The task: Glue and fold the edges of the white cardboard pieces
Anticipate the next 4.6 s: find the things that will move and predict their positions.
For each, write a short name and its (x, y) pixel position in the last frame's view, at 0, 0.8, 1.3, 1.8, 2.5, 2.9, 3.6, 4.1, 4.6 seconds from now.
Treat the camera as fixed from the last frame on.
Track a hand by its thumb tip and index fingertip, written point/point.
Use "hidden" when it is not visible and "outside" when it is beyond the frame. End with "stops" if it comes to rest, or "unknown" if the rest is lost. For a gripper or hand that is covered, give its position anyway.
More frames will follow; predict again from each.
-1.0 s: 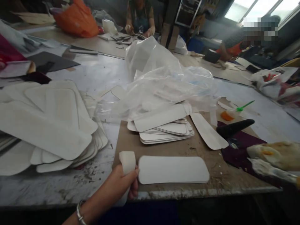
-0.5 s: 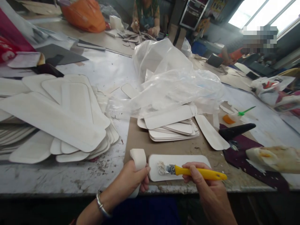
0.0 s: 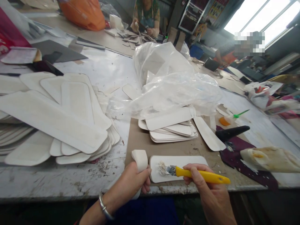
yellow-handled glue brush: (191, 173) (223, 176) (236, 180) (202, 177) (246, 187) (234, 195) (191, 191) (189, 188) (191, 177)
bundle of white fabric strips: (140, 161) (141, 162) (141, 162) (141, 162) (140, 162) (140, 179) (162, 191) (153, 188) (153, 194)
white fabric strip: hidden hidden hidden hidden hidden hidden hidden (177, 200) (188, 195)
right hand: (190, 169)/(185, 169) (222, 172)/(219, 172) (231, 175)/(226, 174) (203, 176)/(197, 176) (242, 183)/(235, 178) (220, 185)/(210, 193) (174, 192)/(175, 197) (177, 185)/(175, 189) (179, 178)/(184, 186)

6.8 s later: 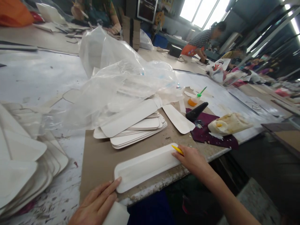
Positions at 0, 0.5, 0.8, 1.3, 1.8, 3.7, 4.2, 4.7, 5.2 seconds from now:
yellow-handled glue brush: (180, 151) (178, 149) (190, 149) (196, 155) (206, 170) hidden (201, 173) (189, 167) (188, 166)
bundle of white fabric strips: (117, 215) (117, 217) (117, 218) (117, 220) (115, 219) (145, 212) (43, 215) (64, 202) (67, 199)
white rounded cardboard piece: (148, 167) (148, 167) (148, 167) (153, 164) (154, 168) hidden (142, 179) (137, 184) (139, 183)
white fabric strip: (148, 167) (150, 167) (150, 167) (154, 164) (154, 168) hidden (144, 177) (137, 183) (140, 182)
right hand: (175, 152)/(178, 154) (174, 151)/(177, 153) (185, 148)/(186, 152) (186, 152)/(186, 150) (188, 154)/(189, 158) unknown

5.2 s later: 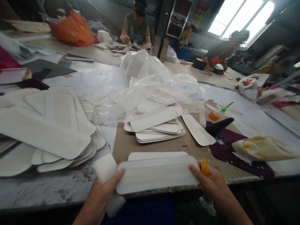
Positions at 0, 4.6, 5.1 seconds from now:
yellow-handled glue brush: (205, 175) hidden (189, 166)
bundle of white fabric strips: (106, 169) (81, 183) (97, 190)
white rounded cardboard piece: (158, 174) (162, 171) (136, 172)
white fabric strip: (158, 175) (148, 177) (137, 173)
left hand: (126, 167)/(123, 162) (102, 184)/(107, 182) unknown

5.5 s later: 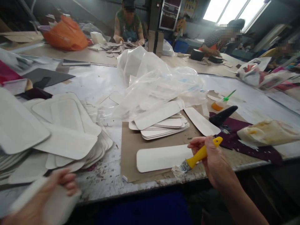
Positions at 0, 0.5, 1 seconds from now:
yellow-handled glue brush: (197, 157) (171, 155) (167, 155)
bundle of white fabric strips: (123, 190) (137, 195) (139, 191)
right hand: (207, 137)/(194, 143) (171, 147)/(170, 153) (166, 146)/(167, 152)

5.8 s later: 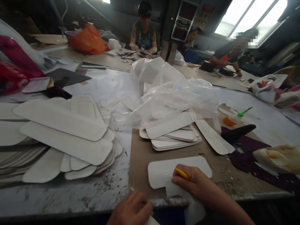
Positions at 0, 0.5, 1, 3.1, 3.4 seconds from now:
yellow-handled glue brush: (184, 175) (163, 165) (161, 165) (220, 164) (223, 169)
bundle of white fabric strips: (152, 222) (151, 215) (153, 213) hidden (144, 196)
white rounded cardboard piece: (180, 167) (180, 167) (180, 167) (182, 172) (184, 172)
white fabric strip: (188, 200) (180, 196) (178, 194) (176, 173) (182, 173)
left hand: (147, 207)/(151, 208) (144, 194)/(151, 192) (145, 194)/(153, 189) unknown
right hand: (173, 177)/(180, 184) (158, 166)/(160, 169) (158, 165)/(159, 169) (210, 160)/(212, 167) (212, 166)/(214, 172)

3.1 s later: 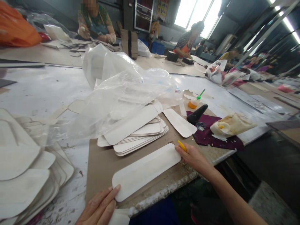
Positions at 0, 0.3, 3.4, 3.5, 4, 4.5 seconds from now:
yellow-handled glue brush: (184, 148) (185, 153) (156, 137) (167, 136) (159, 127) (184, 154)
bundle of white fabric strips: hidden (98, 224) hidden hidden hidden (39, 204)
white rounded cardboard piece: (148, 171) (146, 173) outside stops
stack of white cardboard pieces: (142, 138) (142, 138) (138, 140) (137, 140) (136, 131) (149, 162)
right hand: (176, 147)/(179, 153) (175, 153)/(179, 158) (156, 140)/(154, 134) (152, 140)/(147, 132) (145, 129)/(144, 130) (174, 158)/(165, 157)

